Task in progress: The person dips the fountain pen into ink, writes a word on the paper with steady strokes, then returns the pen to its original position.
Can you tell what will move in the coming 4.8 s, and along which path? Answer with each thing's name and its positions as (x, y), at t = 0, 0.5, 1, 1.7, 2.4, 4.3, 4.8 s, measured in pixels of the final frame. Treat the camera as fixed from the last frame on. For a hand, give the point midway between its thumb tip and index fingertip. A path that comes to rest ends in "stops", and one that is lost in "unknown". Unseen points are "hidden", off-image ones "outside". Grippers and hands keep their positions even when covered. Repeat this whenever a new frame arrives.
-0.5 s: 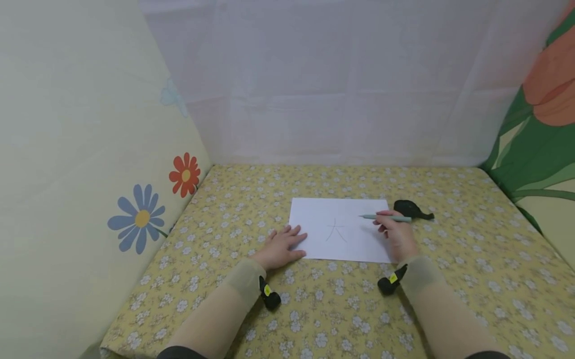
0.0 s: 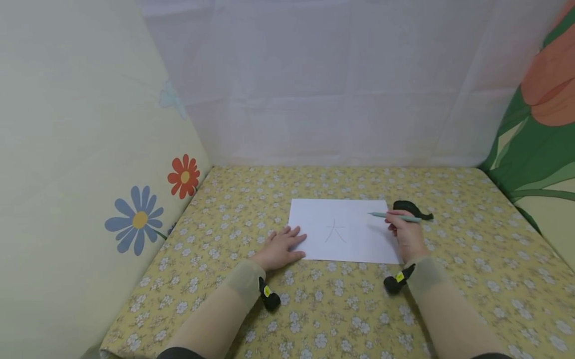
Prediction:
pale green pen: (395, 216) (410, 216) (425, 218) (439, 220) (440, 223) hidden hidden
right hand: (377, 213) (391, 211) (409, 211) (426, 214) (428, 220) unknown

